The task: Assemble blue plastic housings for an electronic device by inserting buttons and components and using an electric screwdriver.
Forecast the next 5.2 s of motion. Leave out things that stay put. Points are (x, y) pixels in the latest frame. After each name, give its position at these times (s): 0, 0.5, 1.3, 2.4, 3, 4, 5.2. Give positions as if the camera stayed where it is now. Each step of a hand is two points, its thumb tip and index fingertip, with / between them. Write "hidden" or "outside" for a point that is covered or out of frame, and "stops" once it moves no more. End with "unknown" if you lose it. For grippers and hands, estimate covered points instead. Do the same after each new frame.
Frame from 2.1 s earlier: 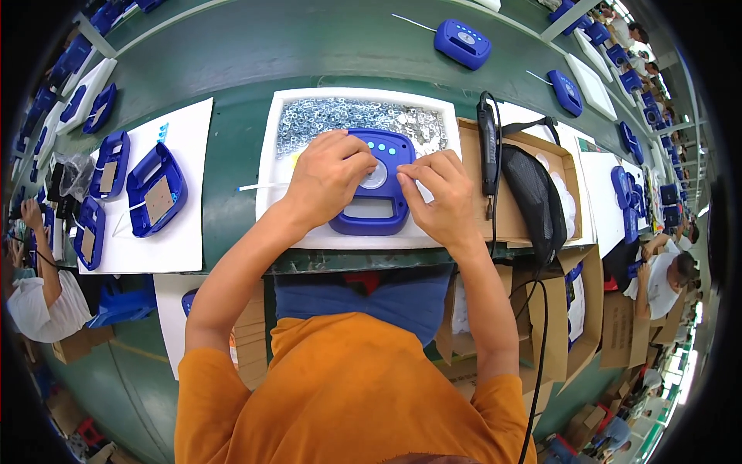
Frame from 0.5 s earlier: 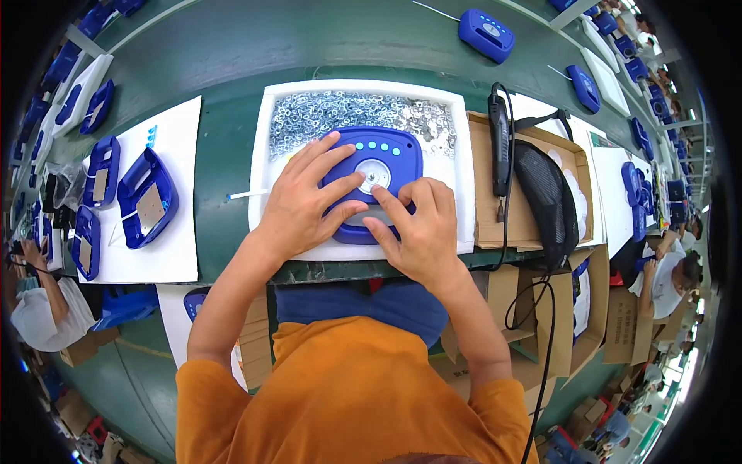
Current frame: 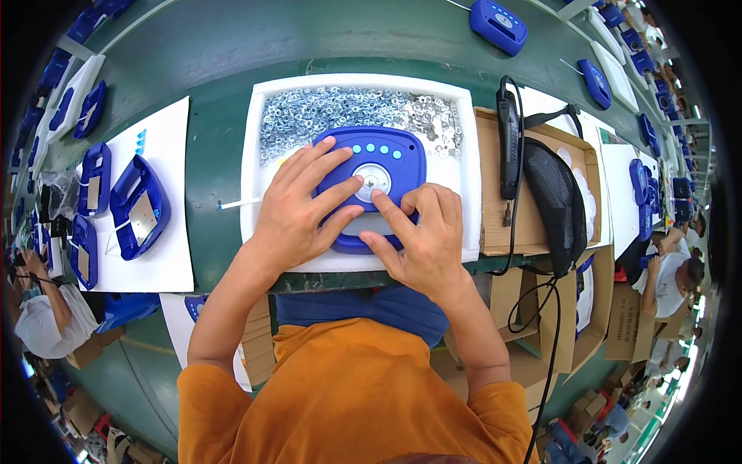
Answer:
black electric screwdriver: (509, 147) (509, 147) (509, 147) (510, 159) (423, 135) (419, 132) (381, 133)
right hand: (366, 235)/(380, 199) (367, 234)/(379, 199) (470, 150)/(488, 129) (467, 119)/(487, 103) (346, 124)/(380, 114) (351, 132)/(377, 115) (326, 122)/(358, 125)

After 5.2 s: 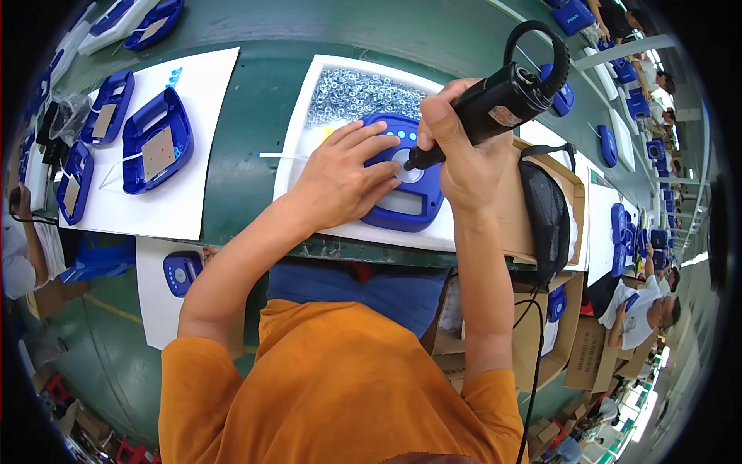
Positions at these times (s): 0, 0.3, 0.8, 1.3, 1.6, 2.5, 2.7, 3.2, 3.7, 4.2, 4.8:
blue plastic housing with white dial: (401, 172) (402, 173) (406, 173) (407, 172) (405, 173) (478, 60) (435, 15) (456, 28) stops
black electric screwdriver: (481, 115) (485, 120) (541, 127) (513, 154) (521, 159) stops
blue plastic housing with open center hole: (154, 24) (154, 24) (154, 24) (154, 24) (154, 24) (154, 24) (154, 24) (154, 24) (154, 24) outside outside
left hand: (392, 181)/(397, 168) (392, 180)/(396, 168) (390, 179)/(395, 168) (391, 181)/(394, 168) (386, 180)/(390, 168) (391, 87)/(392, 72) (375, 19)/outside (266, 42)/(266, 31) (182, 46)/(179, 34) (172, 39)/(180, 24) outside/(178, 2)
right hand: (421, 98)/(436, 110) (425, 101)/(441, 115) (552, 111)/(540, 86) (502, 139)/(521, 145) (484, 113)/(485, 115) (475, 129)/(475, 130) (463, 127)/(464, 128) (445, 126)/(447, 128) (455, 141)/(456, 138) (433, 133)/(434, 134) (439, 129)/(440, 132)

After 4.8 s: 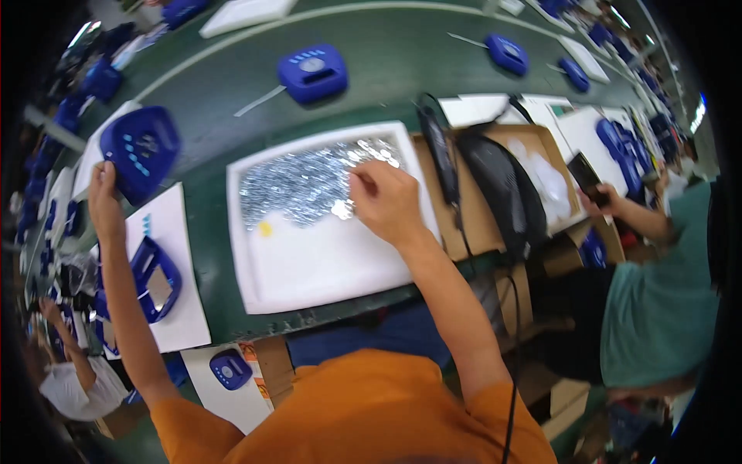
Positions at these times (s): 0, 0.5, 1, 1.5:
blue plastic housing with open center hole: (141, 152) (239, 335) (289, 311) (317, 241)
left hand: (106, 166)/(114, 166) (217, 255)/(227, 268) (230, 225)/(278, 242) (260, 244)/(256, 248)
right hand: (352, 170)/(354, 172) (318, 298)/(313, 246) (362, 273)/(363, 246) (369, 205)/(379, 205)

